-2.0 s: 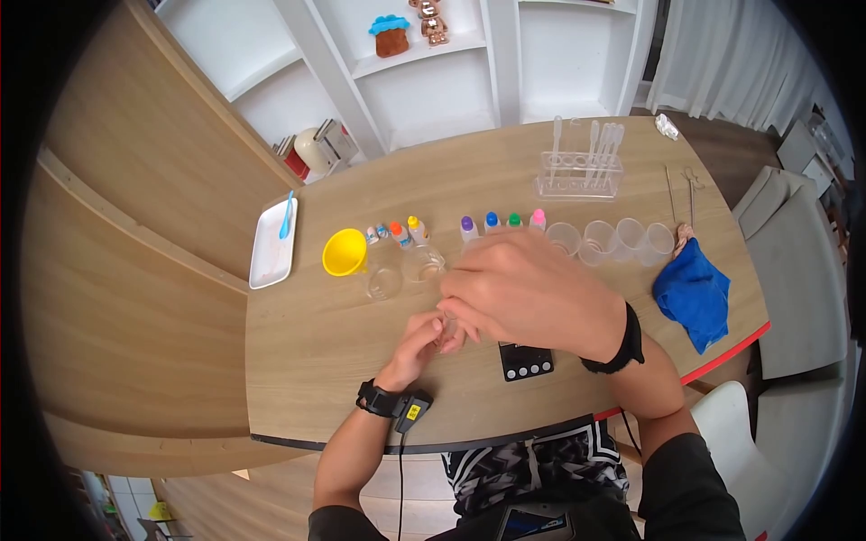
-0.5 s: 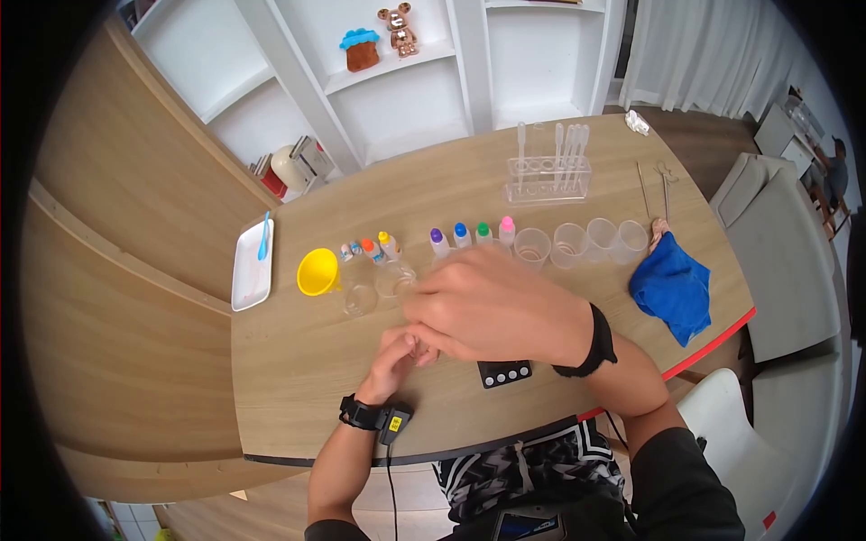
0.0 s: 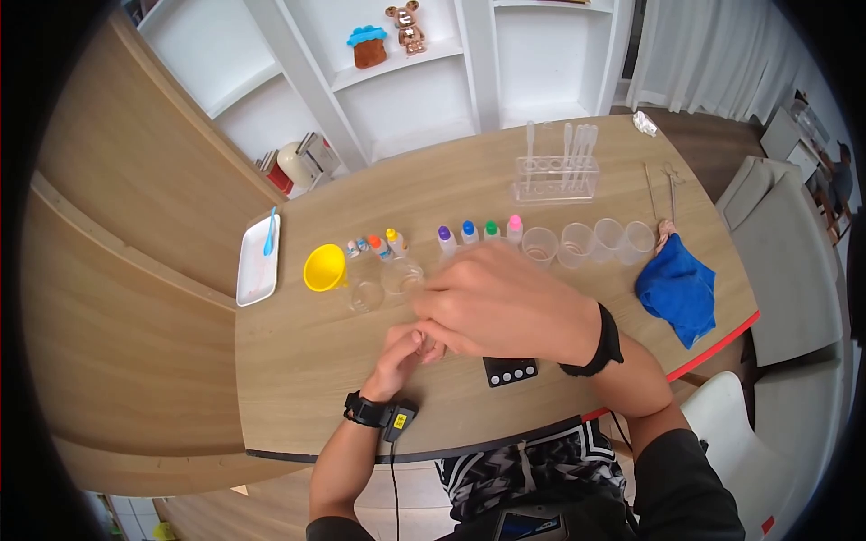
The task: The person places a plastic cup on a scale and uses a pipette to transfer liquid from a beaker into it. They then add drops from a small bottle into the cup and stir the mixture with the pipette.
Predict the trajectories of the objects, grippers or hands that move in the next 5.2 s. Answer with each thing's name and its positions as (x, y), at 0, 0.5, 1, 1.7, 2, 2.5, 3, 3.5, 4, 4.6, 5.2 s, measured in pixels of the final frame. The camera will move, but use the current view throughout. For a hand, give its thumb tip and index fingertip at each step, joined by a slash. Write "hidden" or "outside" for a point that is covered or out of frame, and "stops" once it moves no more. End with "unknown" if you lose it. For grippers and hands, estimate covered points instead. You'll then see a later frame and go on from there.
clear plastic pipette: hidden hidden hidden hidden hidden hidden hidden hidden hidden (428, 309) (731, 191)
clear test tube: hidden hidden (426, 344) (426, 344) (427, 343) (428, 346) (427, 345) (426, 343) (425, 342) (425, 330) (412, 327)
left hand: (416, 330)/(442, 348) (414, 333)/(447, 344) (415, 334)/(451, 342) (414, 334)/(448, 346) (415, 332)/(450, 345) (416, 335)/(449, 344) (416, 333)/(449, 343) (414, 334)/(450, 347) (413, 330)/(448, 346) (419, 326)/(435, 335) (413, 325)/(426, 336)
right hand: (436, 328)/(460, 317) (431, 327)/(458, 314) (428, 328)/(458, 312) (435, 328)/(460, 316) (433, 327)/(457, 314) (438, 329)/(461, 318) (432, 329)/(454, 319) (428, 332)/(449, 321) (424, 317)/(435, 306) (427, 283)/(430, 276) (783, 176)/(771, 185)

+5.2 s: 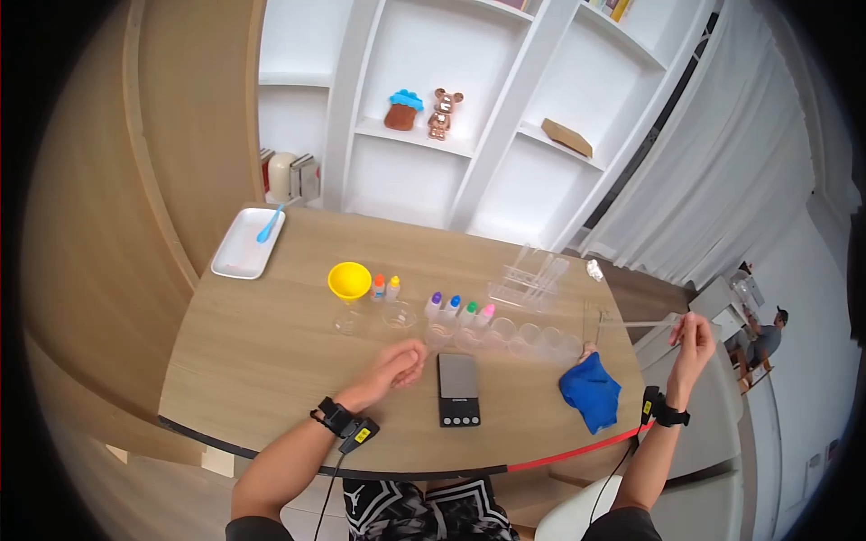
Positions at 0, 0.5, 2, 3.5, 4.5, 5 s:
clear plastic pipette: (649, 323) (610, 345) (598, 349) stops
clear test tube: (413, 354) (413, 355) (411, 355) (414, 356) (438, 362) (444, 360)
translucent plastic cup: (549, 342) (549, 342) (552, 344) (472, 364) stops
left hand: (418, 352)/(419, 366) (416, 352)/(415, 366) (415, 354)/(406, 367) (420, 356)/(413, 362) (424, 365)/(426, 360) (430, 363)/(434, 355)
right hand: (689, 314)/(679, 320) (634, 333)/(626, 340) (555, 359)/(558, 330) (480, 384)/(481, 340) (482, 384)/(481, 350) (482, 384)/(482, 351)

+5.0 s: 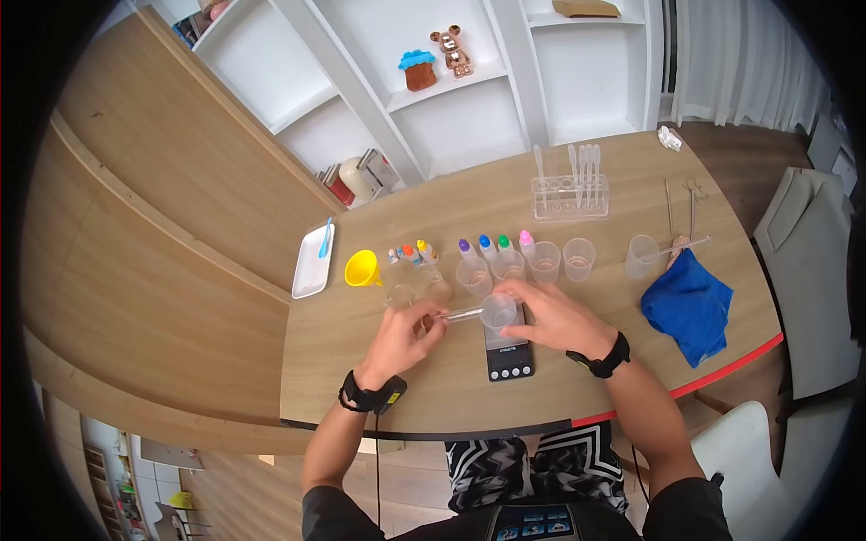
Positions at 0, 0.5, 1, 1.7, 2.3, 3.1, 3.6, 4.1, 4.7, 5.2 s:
clear test tube: (459, 315) (460, 315) (461, 314) (461, 311) (458, 309) (422, 314) (398, 319) stops
left hand: (441, 322)/(444, 313) (442, 321)/(446, 311) (443, 321)/(445, 309) (442, 318)/(446, 303) (446, 317)/(454, 298) (438, 326)/(430, 334) (424, 328)/(409, 343) stops
right hand: (507, 332)/(502, 293) (507, 332)/(501, 293) (507, 332)/(501, 293) (506, 332)/(501, 292) (506, 332)/(500, 291) (503, 332)/(497, 294) (514, 355)/(505, 341) (501, 387)/(483, 379) (517, 358)/(519, 360) (517, 370)/(514, 368)

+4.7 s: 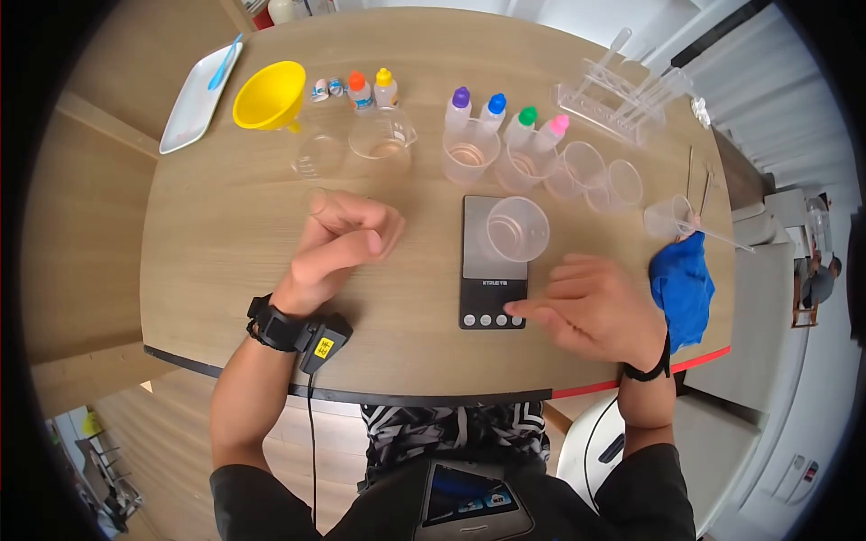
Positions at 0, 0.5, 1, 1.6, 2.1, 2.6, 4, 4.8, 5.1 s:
translucent plastic cup: (514, 230) (514, 230) (514, 230) (514, 230) (514, 230) (509, 226) (650, 214) stops
right hand: (533, 314)/(527, 314) (523, 328)/(516, 324) (532, 327)/(536, 330) (547, 320)/(583, 326) (544, 319)/(573, 328) (519, 288)/(487, 230) (754, 254)/(751, 250) stops

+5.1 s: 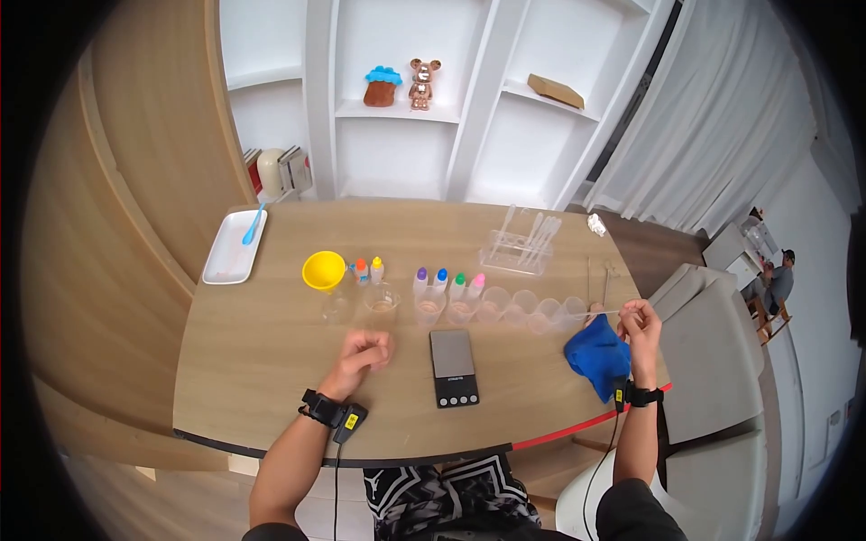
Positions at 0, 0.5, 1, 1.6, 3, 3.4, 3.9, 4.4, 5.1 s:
clear plastic pipette: (605, 312) (605, 313) (613, 311) (616, 307) (621, 299) (626, 290) (623, 299) (610, 307) (605, 311)
clear test tube: (364, 338) (366, 337) (367, 338) (364, 336) (365, 338) (366, 337) (366, 338) (376, 338) (457, 330)
left hand: (386, 354)/(371, 362) (387, 354)/(373, 361) (387, 354)/(372, 360) (386, 353)/(372, 361) (387, 354)/(373, 362) (387, 355)/(371, 362) (386, 354)/(373, 363) (387, 346)/(384, 360) (479, 374)/(482, 370)
right hand: (625, 309)/(625, 308) (629, 307)/(624, 304) (638, 305)/(632, 299) (642, 300)/(637, 296) (658, 291)/(651, 289) (667, 283)/(658, 281) (655, 287)/(647, 288) (634, 300)/(633, 296) (484, 374)/(476, 359)

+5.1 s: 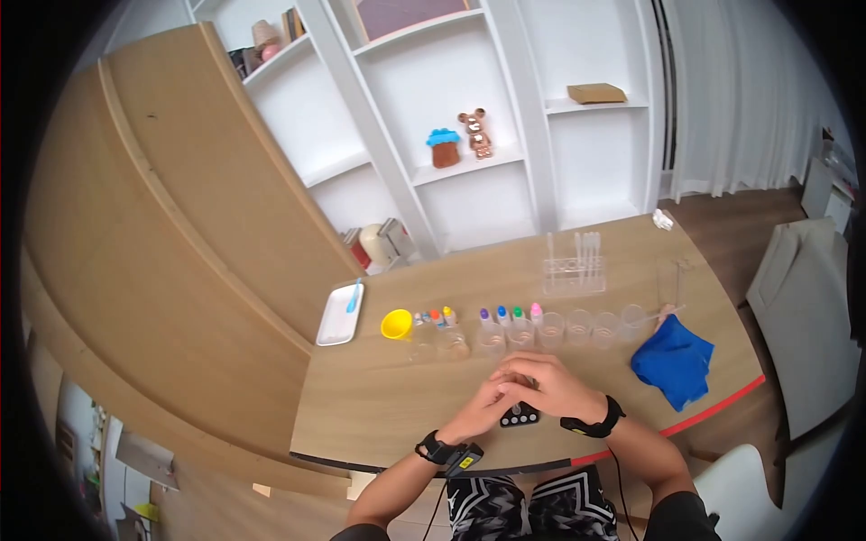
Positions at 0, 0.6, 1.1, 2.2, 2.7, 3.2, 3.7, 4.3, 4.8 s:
clear test tube: (494, 356) (551, 339) (538, 342) (522, 362) stops
clear beaker with liquid: (452, 344) (449, 343) (460, 345) (489, 343) (493, 343) (499, 343) (505, 346) stops
left hand: (521, 393)/(527, 390) (464, 351)/(450, 319) (468, 353)/(456, 319) (494, 366)/(492, 302) (497, 364)/(503, 302) (497, 361)/(515, 306) (500, 360)/(532, 304) (497, 351)/(537, 303) (502, 356)/(544, 305)
right hand: (506, 390)/(501, 379) (556, 331)/(549, 339) (539, 344)/(536, 349) (523, 366)/(526, 368) stops

